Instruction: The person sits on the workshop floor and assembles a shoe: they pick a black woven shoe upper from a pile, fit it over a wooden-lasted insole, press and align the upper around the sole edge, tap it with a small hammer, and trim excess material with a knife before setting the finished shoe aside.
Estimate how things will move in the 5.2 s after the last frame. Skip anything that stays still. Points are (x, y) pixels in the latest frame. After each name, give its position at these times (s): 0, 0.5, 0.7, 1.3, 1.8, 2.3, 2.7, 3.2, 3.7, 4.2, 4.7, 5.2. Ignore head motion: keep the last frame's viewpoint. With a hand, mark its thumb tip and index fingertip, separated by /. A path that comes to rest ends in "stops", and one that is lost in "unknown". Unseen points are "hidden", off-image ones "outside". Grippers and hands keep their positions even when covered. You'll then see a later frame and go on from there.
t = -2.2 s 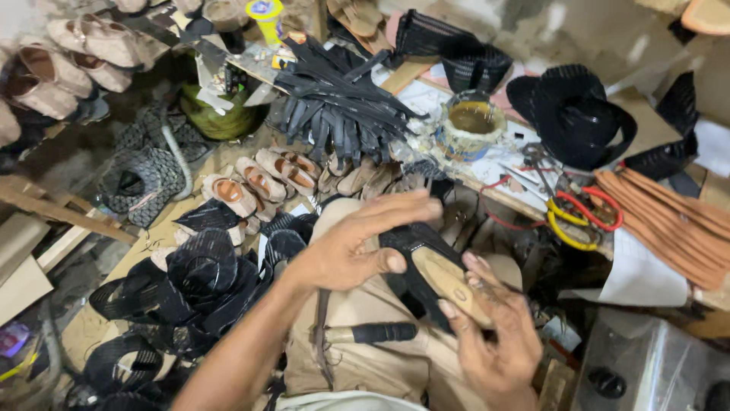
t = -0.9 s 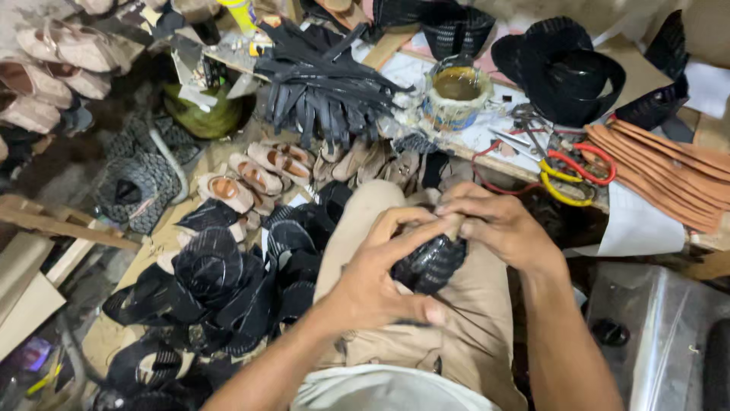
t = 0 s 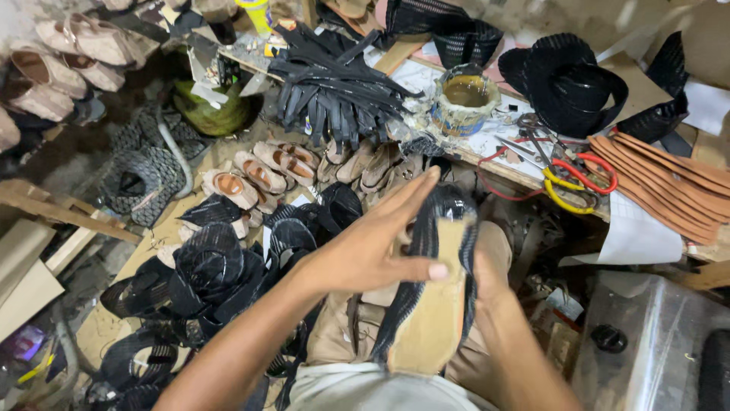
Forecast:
black woven shoe on a wooden last: (433, 285) (486, 274) (464, 247) (452, 241) (448, 245) (450, 242) (449, 241) (452, 243) (397, 272) (427, 296) (420, 302) (459, 248)
left hand: (430, 274)/(431, 183) (430, 242)/(447, 191) (429, 236)/(441, 197) (412, 225)/(418, 206) (421, 238)/(423, 209) (406, 228)/(416, 210) (416, 231)/(415, 207) (425, 225)/(420, 198) (434, 165)/(451, 199) (448, 197)/(456, 229) (445, 197)/(458, 236) (415, 166)/(434, 185)
right hand: (439, 232)/(422, 224) (480, 215)/(461, 226) (478, 240)/(482, 202) (422, 253)/(439, 212) (418, 256)/(435, 213) (421, 256)/(437, 213) (424, 256)/(437, 215) (429, 255)/(446, 212) (458, 219)/(453, 213) (472, 245)/(468, 234) (466, 255)/(461, 241) (449, 228)/(468, 192)

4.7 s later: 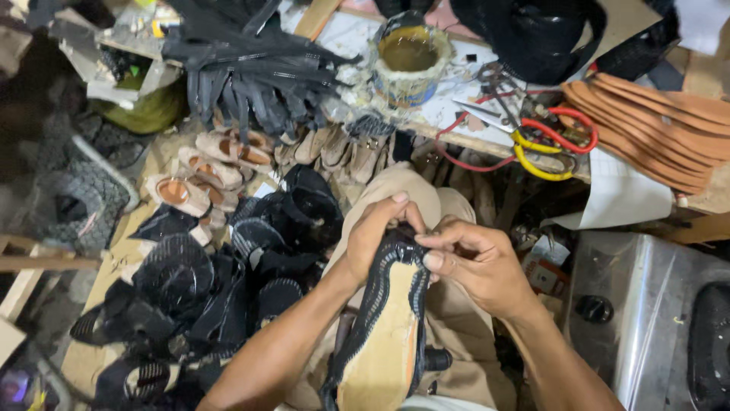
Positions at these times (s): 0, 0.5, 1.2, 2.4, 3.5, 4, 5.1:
black woven shoe on a wooden last: (382, 325) (423, 246) (449, 235) (432, 230) (436, 223) (438, 232) outside
small hammer with black-wrapped handle: (394, 352) (394, 352) (369, 340) (429, 251) (421, 266) (430, 250) (349, 347)
left hand: (396, 195)/(418, 236) (361, 153)/(387, 171) (405, 248)/(400, 197) (395, 255)/(393, 208) (380, 221)/(375, 187) (394, 255)/(382, 203) (571, 328)/(582, 313)
right hand: (429, 260)/(421, 245) (406, 230)/(422, 183) (370, 352)/(370, 321) (421, 268)/(425, 231) (433, 288)/(446, 251) (420, 275)/(427, 238) outside/(680, 395)

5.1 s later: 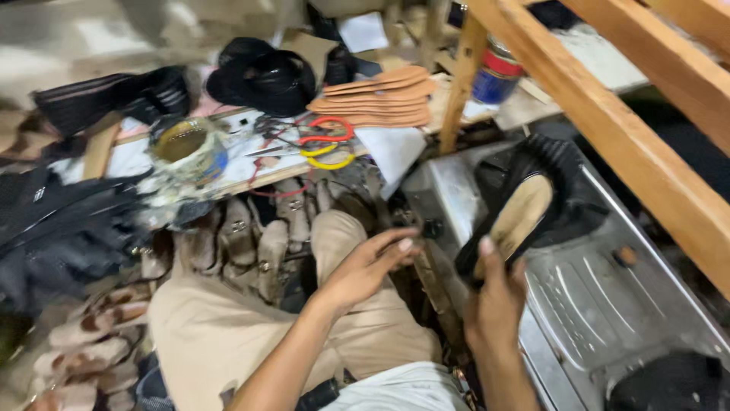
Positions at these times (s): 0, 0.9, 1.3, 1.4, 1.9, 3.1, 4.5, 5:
black woven shoe on a wooden last: (519, 211) (293, 339) (284, 338) (293, 336) (298, 340) (296, 342) (282, 336) (268, 361)
left hand: (404, 244)/(415, 232) (261, 320)/(265, 300) (228, 315)/(256, 306) (237, 312)/(259, 305) (236, 324)/(246, 324) (234, 328)/(240, 331) (225, 316)/(229, 318) (229, 332)/(232, 328)
right hand: (489, 251)/(493, 238) (302, 291)/(297, 286) (298, 292)/(293, 283) (306, 289)/(304, 283) (315, 283)/(318, 285) (308, 277)/(306, 281) (321, 291)/(321, 288) (307, 328)/(304, 315)

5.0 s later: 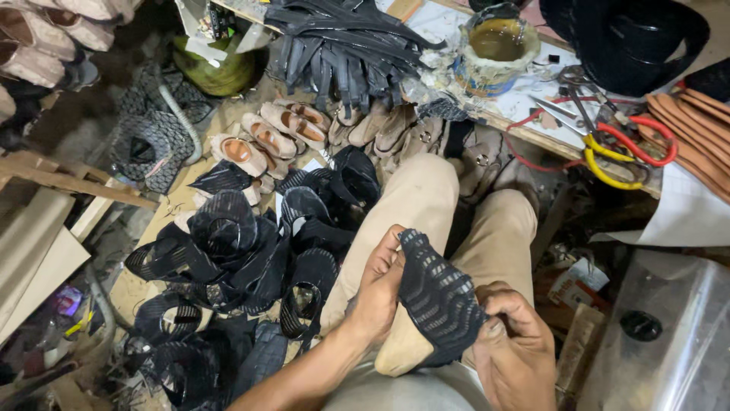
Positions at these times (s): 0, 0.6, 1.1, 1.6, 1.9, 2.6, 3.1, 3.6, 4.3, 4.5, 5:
black woven shoe on a wooden last: (427, 306) (438, 287) (494, 316) (485, 315) (487, 316) (485, 320) (469, 300) (456, 115) (515, 209) (708, 305) outside
left hand: (413, 251)/(416, 250) (410, 234)/(418, 242) (469, 258)/(468, 264) (459, 269)/(463, 263) (462, 270)/(457, 274) (470, 276)/(490, 263) (449, 252)/(496, 281) (433, 145)/(405, 109) (533, 216)/(521, 156) (529, 235)/(539, 182) (536, 267)/(544, 240)
right hand: (485, 320)/(486, 303) (487, 296)/(490, 291) (540, 301)/(517, 276) (536, 315)/(523, 292) (541, 317)/(531, 294) (538, 322)/(527, 298) (529, 290)/(548, 258) (464, 147)/(459, 123) (558, 195)/(528, 166) outside outside

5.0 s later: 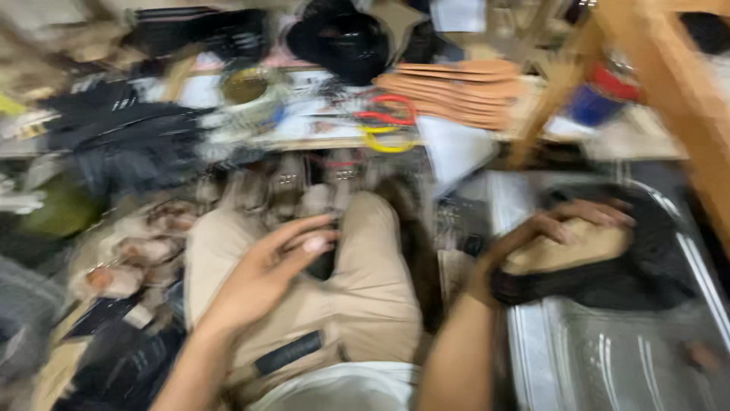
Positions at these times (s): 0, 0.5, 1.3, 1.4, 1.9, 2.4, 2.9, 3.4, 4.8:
black woven shoe on a wooden last: (582, 253) (264, 202) (227, 222) (218, 217) (228, 210) (224, 226) (216, 229) (222, 224) (214, 231)
dark metal pincers: (337, 94) (337, 94) (341, 91) (339, 91) (286, 186) (274, 195) (260, 195) (268, 195) (256, 196)
left hand: (317, 242)/(328, 219) (257, 192)/(245, 171) (235, 210)/(217, 172) (227, 205)/(208, 167) (255, 207)/(229, 168) (258, 223)/(228, 178) (243, 216)/(220, 173) (253, 219)/(229, 174) (234, 208)/(222, 187)
right hand: (592, 231)/(603, 201) (291, 191)/(281, 175) (335, 105)/(346, 86) (338, 100)/(345, 83) (299, 191)/(292, 174) (300, 204)/(298, 190) (286, 200)/(276, 190) (275, 206)/(294, 200) (284, 201)/(280, 195)

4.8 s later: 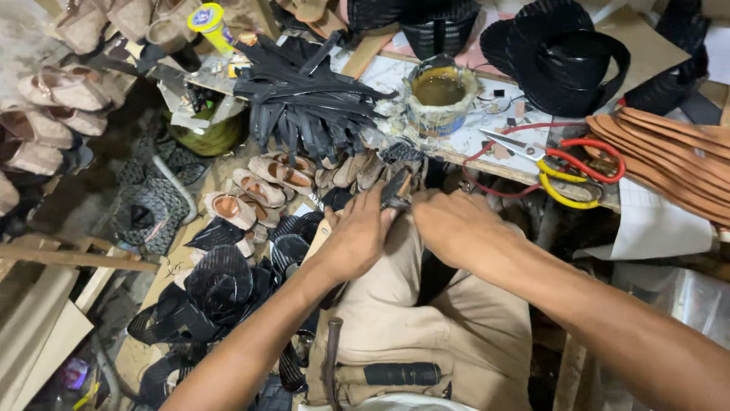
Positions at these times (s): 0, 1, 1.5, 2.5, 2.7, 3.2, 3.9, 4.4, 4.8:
black woven shoe on a wooden last: (359, 226) (357, 222) (361, 236) (364, 237) (365, 238) (367, 237) (364, 238) (372, 240) (371, 236)
dark metal pincers: (405, 202) (409, 200) (404, 210) (410, 211) (418, 207) (416, 204) (419, 206) (443, 180) (440, 173)
left hand: (388, 213)/(378, 184) (387, 210)/(378, 186) (383, 202)/(380, 178) (394, 196)/(397, 185) (398, 202)/(393, 184) (398, 195)/(405, 184) (402, 197)/(401, 183) stops
right hand: (434, 220)/(431, 211) (432, 217)/(431, 216) (416, 222)/(414, 205) (418, 224)/(421, 214) (436, 224)/(437, 216) (420, 218)/(426, 214) (419, 217)/(424, 217) (426, 190)/(432, 186) (419, 182)/(422, 181)

